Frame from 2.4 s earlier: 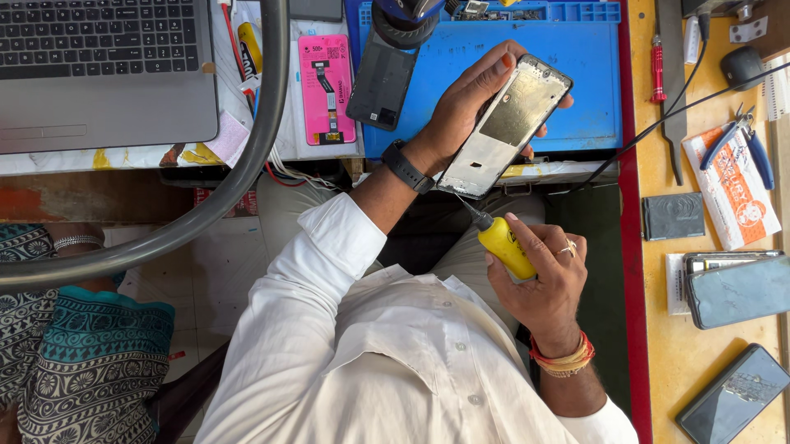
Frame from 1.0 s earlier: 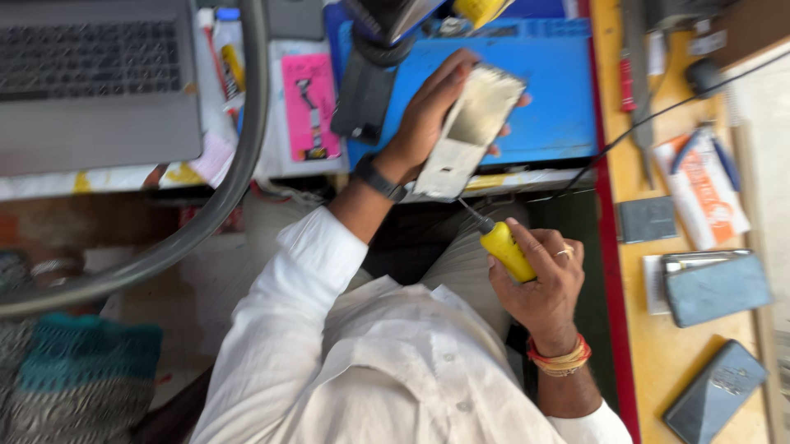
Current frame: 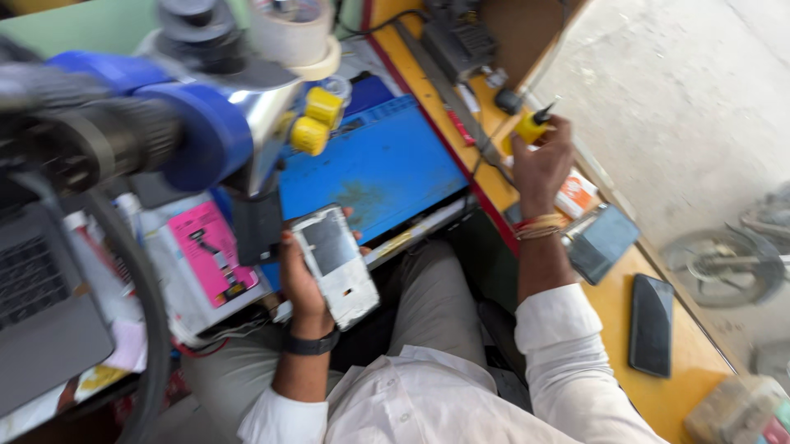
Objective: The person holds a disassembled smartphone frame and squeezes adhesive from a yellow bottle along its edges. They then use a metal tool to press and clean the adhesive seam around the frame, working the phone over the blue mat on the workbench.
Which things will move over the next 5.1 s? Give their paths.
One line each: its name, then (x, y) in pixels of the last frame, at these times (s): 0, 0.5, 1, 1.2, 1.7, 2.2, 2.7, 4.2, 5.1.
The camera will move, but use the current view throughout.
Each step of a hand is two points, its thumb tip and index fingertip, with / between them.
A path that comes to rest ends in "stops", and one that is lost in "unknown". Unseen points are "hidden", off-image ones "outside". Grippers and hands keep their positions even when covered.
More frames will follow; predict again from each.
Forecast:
disassembled smartphone frame: (336, 266) (327, 278) (363, 269) (359, 282) (310, 321) (299, 361) (327, 379) outside (329, 390)
yellow corded tool with metal tip: (530, 128) (520, 112) (513, 117) stops
left hand: (276, 236)/(323, 210) (272, 247)/(318, 225) (317, 235)/(344, 225) (313, 250)/(343, 236) (245, 299)/(292, 273) (243, 348)/(295, 321) (269, 358)/(320, 332) outside/(256, 440) (251, 394)/(303, 347)
right hand: (513, 125)/(547, 108) (500, 110)/(537, 97) (499, 141)/(520, 152) (469, 171)/(486, 167) (298, 427)/(274, 430) outside outside outside/(351, 433) outside

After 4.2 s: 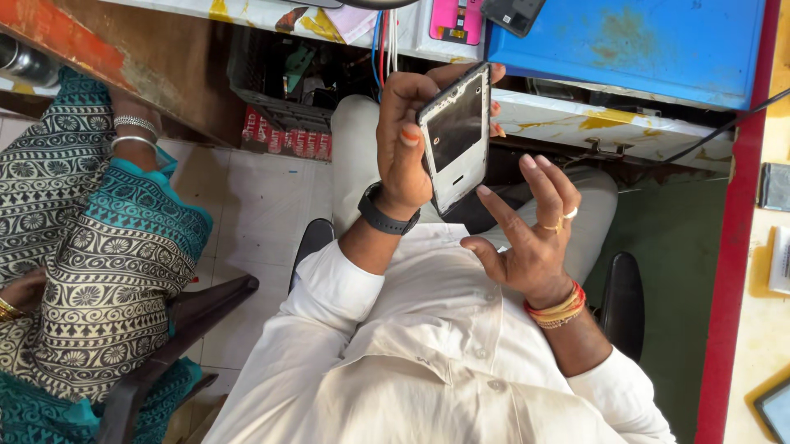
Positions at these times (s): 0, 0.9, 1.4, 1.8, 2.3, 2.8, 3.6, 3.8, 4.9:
disassembled smartphone frame: (457, 138) (485, 147) (456, 157) (445, 156) (628, 158) (646, 88) (602, 72) (596, 82) (587, 96)
metal tweezers: hidden (210, 185) (218, 217) (292, 211) (735, 123) (749, 121) (696, 43) (700, 32) (668, 49)
left hand: (409, 134)/(439, 96) (430, 88)/(496, 89) (270, 221)/(267, 206) (318, 200)/(329, 194) (595, 89)/(620, 94) (604, 18)/(681, 36) (570, 14)/(599, 22) (560, 21)/(588, 27) (554, 37)/(576, 42)
right hand: (457, 240)/(482, 191) (489, 217)/(506, 224) (270, 215)/(220, 180) (337, 211)/(330, 183) (710, 152)/(701, 129) (740, 139)/(749, 133) (669, 44)/(665, 44) (670, 33)/(666, 33) (635, 39)/(644, 39)

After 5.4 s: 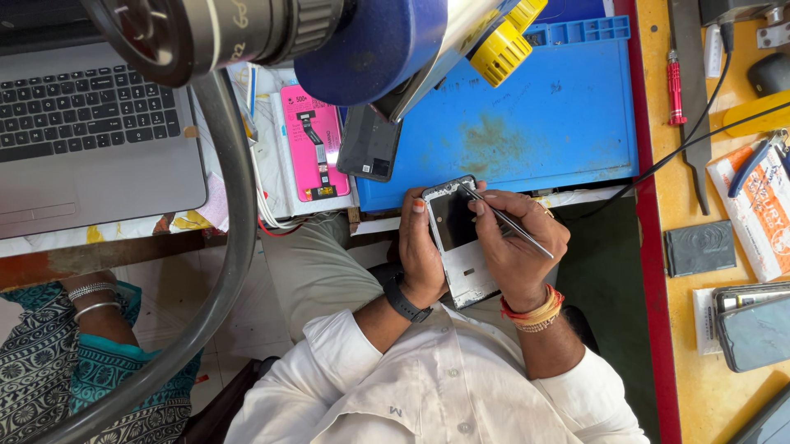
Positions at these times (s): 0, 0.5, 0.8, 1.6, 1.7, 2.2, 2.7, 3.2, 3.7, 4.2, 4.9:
left hand: (414, 203)/(443, 190) (412, 203)/(439, 192) (414, 202)/(439, 196) (413, 198)/(459, 174) stops

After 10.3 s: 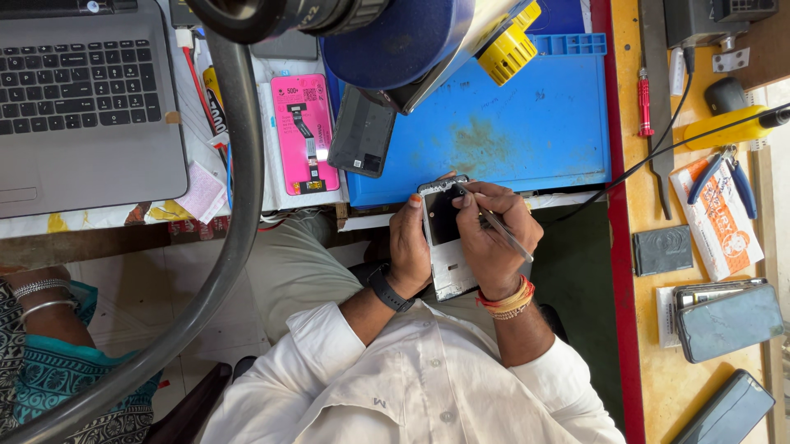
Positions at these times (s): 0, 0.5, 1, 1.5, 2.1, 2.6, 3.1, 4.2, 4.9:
disassembled smartphone frame: (451, 237) (452, 238) (423, 239) (429, 236) (449, 209) (460, 203) stops
metal tweezers: (495, 223) (517, 219) (520, 223) (531, 247) (516, 228) (555, 202) (526, 184) (512, 176) (510, 177)
left hand: (410, 195)/(451, 177) (407, 194)/(449, 174) (372, 200)/(420, 171) (422, 202)/(441, 183) (440, 167)/(441, 161) (450, 154)/(447, 135) (456, 153)/(456, 136) (459, 153)/(463, 137) (459, 151)/(463, 135)
right hand: (468, 194)/(482, 205) (491, 190)/(502, 197) (509, 195)/(519, 203) (516, 218)/(528, 223) (477, 225)/(492, 214) (536, 186)/(544, 157) (496, 162)/(505, 152) (486, 155)/(495, 146) (488, 155)/(499, 151)

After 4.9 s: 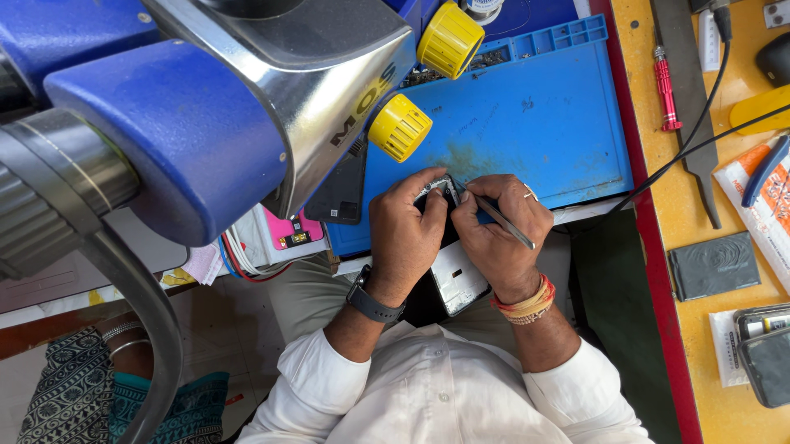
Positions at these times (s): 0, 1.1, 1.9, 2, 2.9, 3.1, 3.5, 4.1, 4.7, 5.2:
metal tweezers: (496, 216) (503, 228) (500, 230) (498, 228) (497, 223) (500, 225) (507, 222) (501, 213) (499, 215) (507, 197)

